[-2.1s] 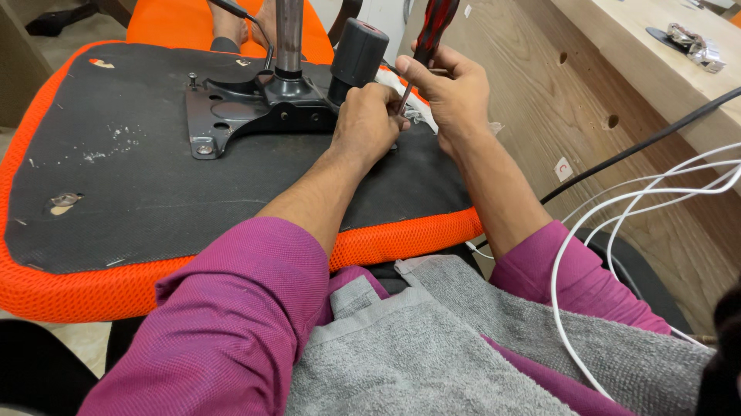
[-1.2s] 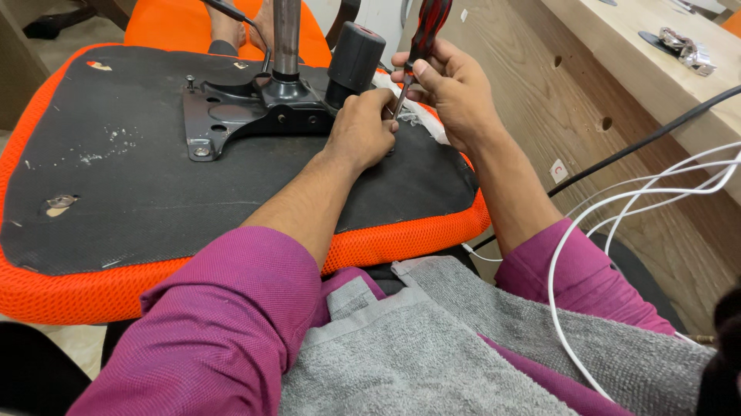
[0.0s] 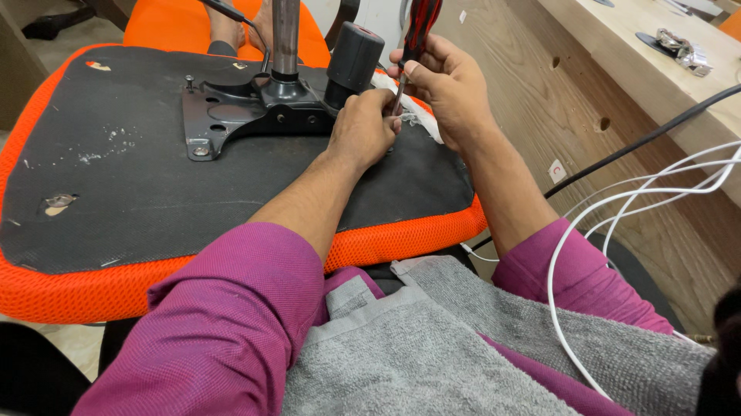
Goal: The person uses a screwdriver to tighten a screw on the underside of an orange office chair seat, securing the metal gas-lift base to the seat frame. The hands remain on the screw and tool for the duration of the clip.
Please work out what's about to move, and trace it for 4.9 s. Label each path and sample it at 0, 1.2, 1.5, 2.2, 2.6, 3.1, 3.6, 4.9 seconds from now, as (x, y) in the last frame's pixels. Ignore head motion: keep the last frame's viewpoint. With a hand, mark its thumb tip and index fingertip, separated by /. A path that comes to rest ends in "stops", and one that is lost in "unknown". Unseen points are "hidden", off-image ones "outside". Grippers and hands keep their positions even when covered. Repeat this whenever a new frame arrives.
red and black screwdriver: (412, 52) (414, 49) (424, 50) (436, 45) (438, 47) (430, 48) (425, 33) (429, 44)
orange chair seat with metal base: (229, 176) (229, 176) (229, 176) (226, 191) (242, 186) (242, 183) (242, 176) (242, 185)
left hand: (398, 121)/(395, 112) (397, 125)/(394, 114) (401, 123)/(393, 116) (412, 118)/(410, 100) (415, 119)/(414, 106) (414, 120)/(409, 117) (410, 111)/(406, 106) (402, 120)/(405, 107)
right hand: (408, 64)/(403, 37) (411, 63)/(404, 37) (403, 58)/(413, 44) (429, 47)/(434, 43) (425, 52)/(434, 42) (418, 53)/(425, 36) (419, 46)/(422, 19) (415, 43)/(420, 25)

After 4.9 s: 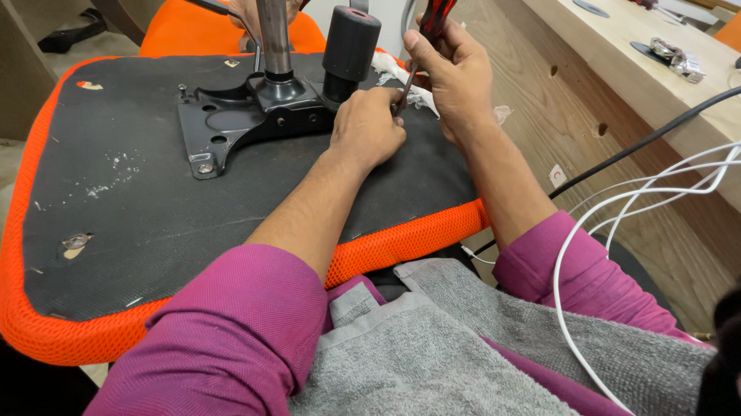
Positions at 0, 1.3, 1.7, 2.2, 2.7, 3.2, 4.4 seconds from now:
red and black screwdriver: (426, 38) (410, 54) (417, 50) (433, 52) (430, 41) (430, 40) (432, 59)
orange chair seat with metal base: (241, 190) (248, 182) (245, 165) (239, 176) (247, 178) (242, 176) (240, 177)
left hand: (400, 117)/(404, 104) (335, 50)/(315, 42) (332, 44)/(296, 7) (398, 131)/(397, 111) (374, 108)/(349, 55) (371, 98)/(343, 68) (417, 130)/(409, 124)
right hand: (411, 38)/(416, 19) (394, 60)/(396, 36) (402, 59)/(405, 36) (421, 54)/(421, 41) (423, 41)/(413, 37) (432, 37)/(415, 32) (410, 88)/(416, 68)

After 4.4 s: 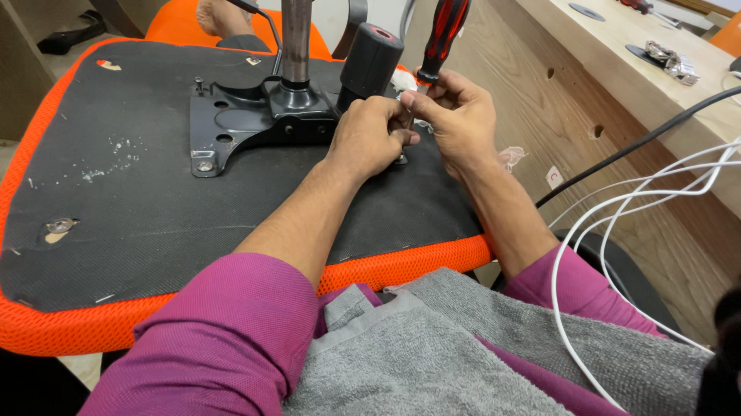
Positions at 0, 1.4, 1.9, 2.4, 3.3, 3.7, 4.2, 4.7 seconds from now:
right hand: (408, 98)/(414, 77) (415, 104)/(408, 85) (413, 94)/(414, 82) (412, 76)/(423, 67) (430, 69)/(417, 48) (425, 67)/(419, 48) (411, 70)/(419, 56) (419, 64)/(424, 51)

